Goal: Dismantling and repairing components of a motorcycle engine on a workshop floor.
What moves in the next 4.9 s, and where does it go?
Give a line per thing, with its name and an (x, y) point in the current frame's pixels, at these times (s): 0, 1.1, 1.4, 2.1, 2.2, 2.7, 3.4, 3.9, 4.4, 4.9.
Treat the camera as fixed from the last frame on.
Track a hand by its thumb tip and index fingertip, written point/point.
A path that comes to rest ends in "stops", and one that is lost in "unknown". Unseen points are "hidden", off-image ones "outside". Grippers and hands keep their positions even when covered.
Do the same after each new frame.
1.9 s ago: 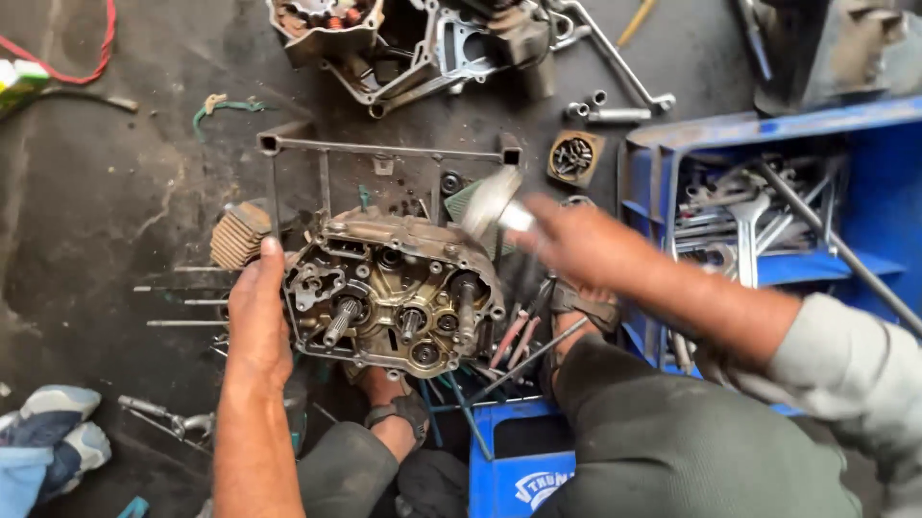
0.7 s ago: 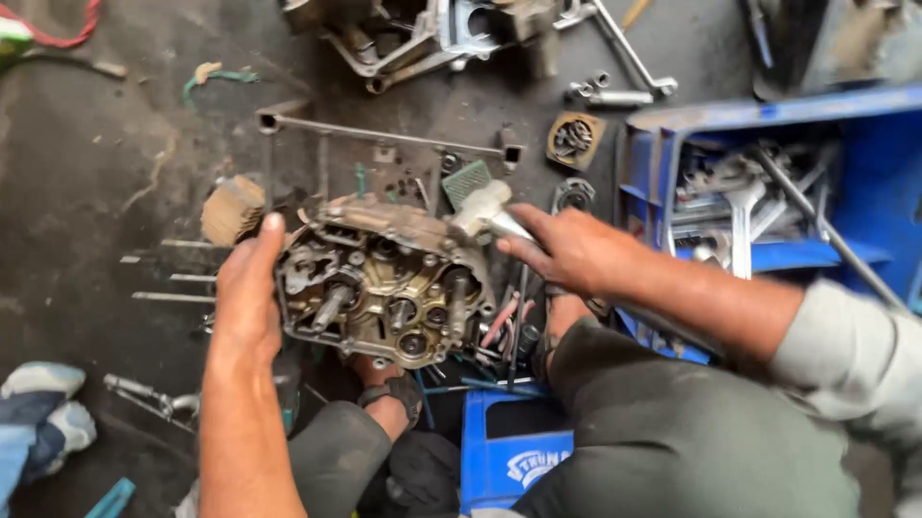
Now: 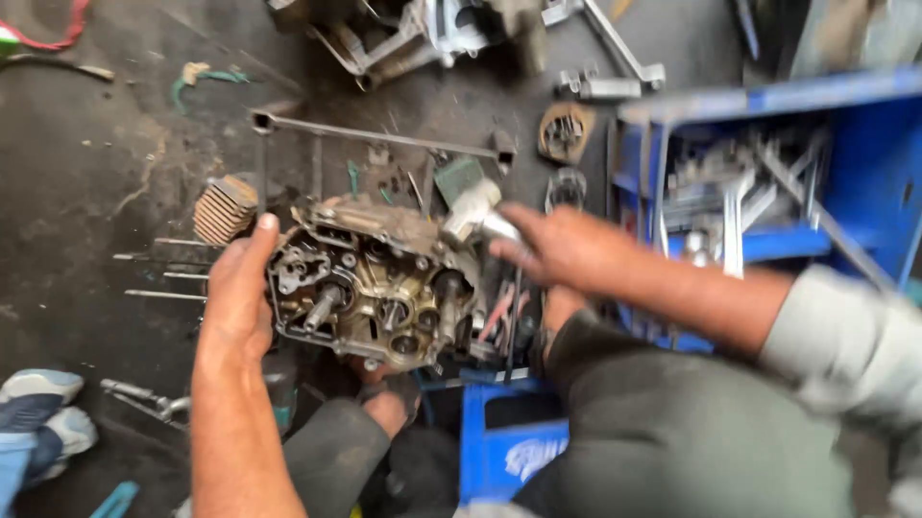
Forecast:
engine crankcase with shafts and studs: (375, 285) (378, 284) (372, 274) (379, 274) (385, 284) (385, 273) (389, 290) (379, 268) (368, 228) (351, 220)
steel-handled hammer: (498, 226) (514, 209) (505, 189) (499, 188) (523, 193) (525, 205) (551, 228) hidden hidden hidden
square metal engine stand: (380, 194) (377, 195) (372, 181) (370, 189) (376, 203) (376, 196) (378, 224) (339, 255) (320, 243) (284, 275)
left hand: (262, 224)/(280, 236) (257, 224)/(281, 238) (249, 230)/(279, 234) (259, 230)/(286, 233) (260, 229)/(287, 231) (263, 223)/(292, 227) (273, 232)/(294, 232) (251, 220)/(266, 209) (259, 197)/(272, 192) (225, 238)/(250, 224)
right hand: (507, 231)/(518, 199) (511, 225)/(512, 190) (507, 226)/(512, 196) (499, 226)/(497, 187) (511, 218)/(517, 184) (513, 241)/(518, 200) (531, 260)/(532, 214) (598, 317)/(618, 270) (614, 332)/(628, 284) (624, 356)/(631, 312)

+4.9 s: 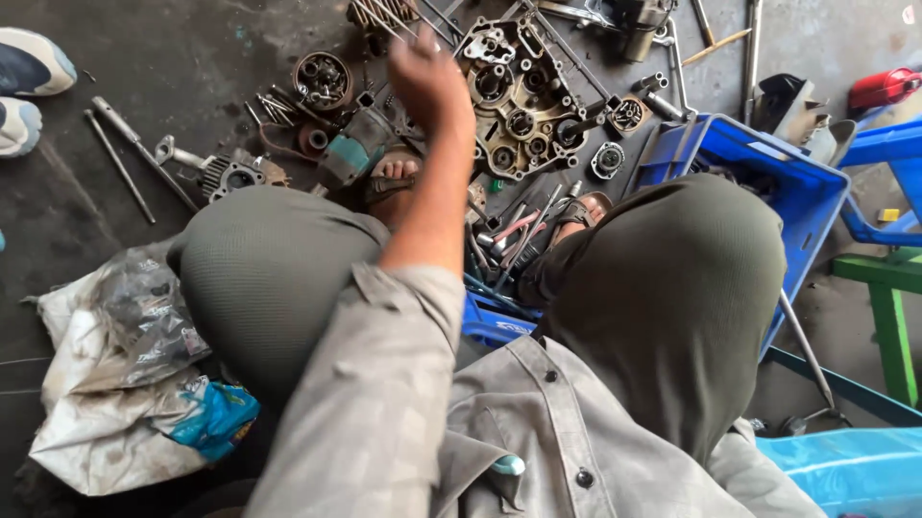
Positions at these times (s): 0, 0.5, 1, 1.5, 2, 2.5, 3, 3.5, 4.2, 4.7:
engine crankcase with shafts and studs: (519, 98) (508, 104) (516, 96) (525, 95) (520, 103) (524, 89) (529, 75) (520, 84) stops
steel-handled hammer: hidden hidden (911, 281) (858, 254) (792, 219) (760, 240) (748, 266) (750, 239) (719, 223) (709, 219)
left hand: (429, 38)/(432, 52) (481, 156)/(512, 179) (474, 157)/(496, 173) (472, 154)/(472, 151) (470, 140)/(473, 143) (477, 129)/(481, 144) (483, 130)/(477, 134) (510, 151)/(507, 178) stops
right hand: (626, 316)/(645, 283) (665, 306)/(689, 272) (801, 355)/(853, 340) unknown

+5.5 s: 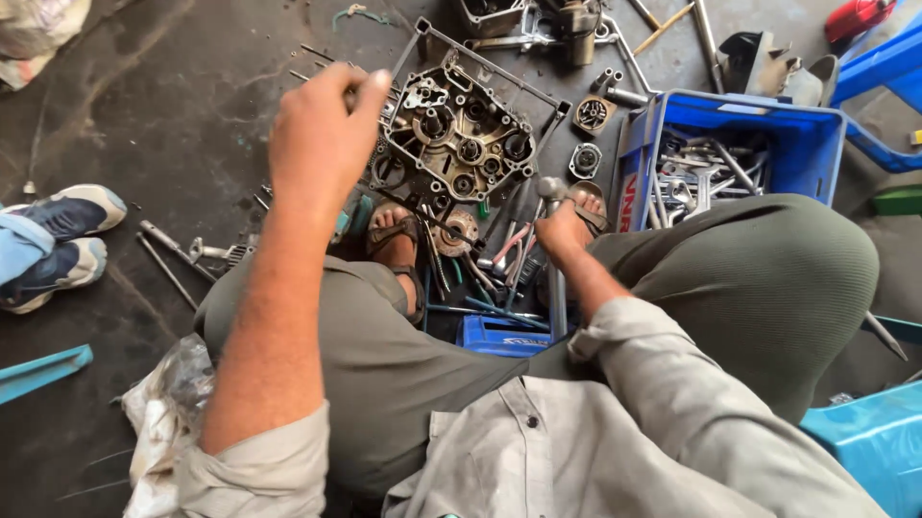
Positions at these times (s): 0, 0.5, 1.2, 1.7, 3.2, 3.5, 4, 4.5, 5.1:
engine crankcase with shafts and studs: (461, 132) (461, 132) (461, 132) (464, 159) (469, 152) (470, 146) (467, 148) stops
steel-handled hammer: (555, 237) (545, 263) (522, 268) stops
left hand: (388, 88)/(368, 100) (382, 97)/(357, 89) (378, 94)/(345, 83) (371, 125)/(348, 141) (400, 133)/(391, 139) (387, 96)/(386, 125) (374, 114)/(367, 140) (365, 124)/(371, 142) (380, 118)/(386, 124)
right hand: (541, 219)/(574, 199) (526, 248)/(547, 235) (553, 157)/(559, 146) (519, 177)/(554, 168) (499, 160)/(511, 120) (509, 146)/(516, 109) (507, 144)/(511, 104) (507, 139)/(502, 102) (502, 152)/(505, 109)

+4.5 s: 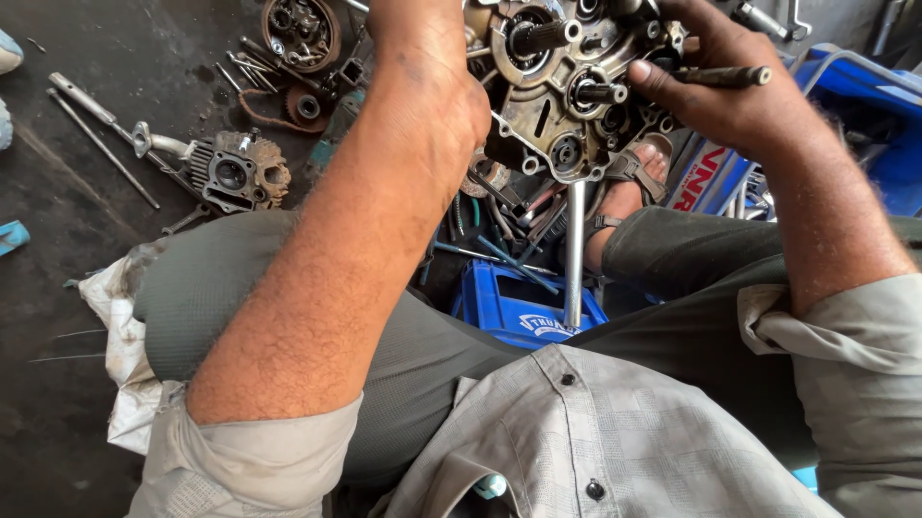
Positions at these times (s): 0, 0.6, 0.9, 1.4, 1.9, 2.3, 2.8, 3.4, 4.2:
engine crankcase with shafts and studs: (562, 69) (566, 57) (564, 55) (558, 51) (572, 49) (568, 52) (566, 46) (545, 32) (529, 30)
left hand: outside/(424, 22) outside/(457, 1) outside outside outside/(472, 1) outside/(483, 5) outside outside outside
right hand: (636, 74)/(647, 4) (617, 89)/(642, 13) (615, 89)/(646, 10) (609, 92)/(639, 13) (619, 73)/outside (631, 42)/(638, 41) (638, 18)/(643, 32) (636, 21)/(636, 27) (601, 30)/(632, 29)

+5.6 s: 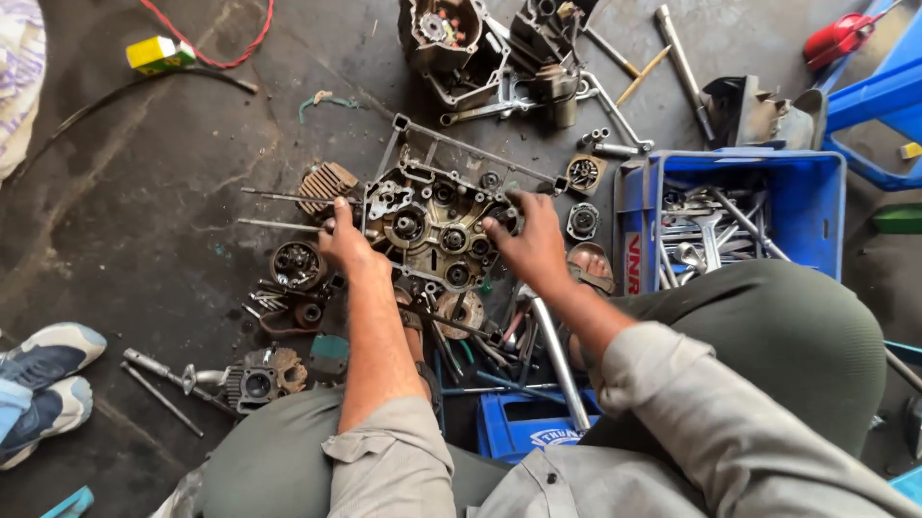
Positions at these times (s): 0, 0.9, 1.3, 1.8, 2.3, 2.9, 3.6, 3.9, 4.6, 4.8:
engine crankcase with shafts and studs: (439, 227) (437, 225) (443, 226) (444, 226) (447, 223) (445, 229) (455, 214) stops
left hand: (337, 198)/(342, 217) (343, 201)/(344, 207) (343, 200)/(347, 210) (346, 202)/(345, 207) (351, 197)/(341, 214) (346, 197)/(344, 200) (353, 190)/(359, 202) stops
right hand: (480, 232)/(504, 204) (514, 188)/(511, 235) (524, 212)/(531, 213) (518, 223)/(529, 228) (522, 219)/(527, 223) (520, 222)/(531, 213) (520, 228)/(527, 223) (526, 226)/(529, 220) (529, 229)/(526, 228) (529, 225)/(523, 227)

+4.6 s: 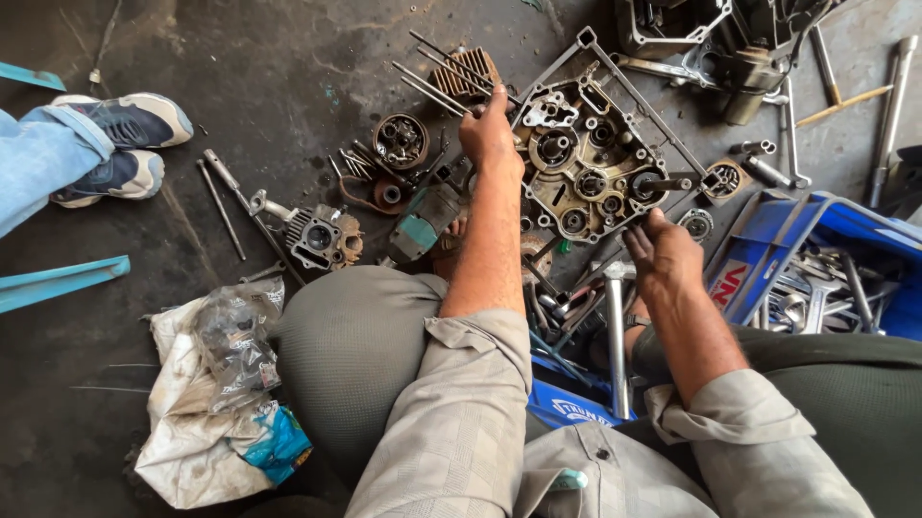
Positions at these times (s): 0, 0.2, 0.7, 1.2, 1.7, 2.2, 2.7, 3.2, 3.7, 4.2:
left hand: (500, 84)/(499, 105) (501, 83)/(500, 105) (500, 84)/(501, 102) (501, 85)/(501, 102) (498, 84)/(499, 101) (496, 82)/(496, 97) (496, 78)/(496, 93) (494, 77)/(488, 89) (499, 79)/(502, 102) (495, 80)/(494, 95)
right hand: (657, 213)/(650, 211) (658, 209)/(648, 208) (680, 198)/(651, 213) (672, 211)/(652, 213) (659, 221)/(653, 220) (659, 215)/(651, 215) (655, 211)/(650, 211) (672, 198)/(651, 202) (621, 193)/(624, 202) (614, 201)/(619, 205)

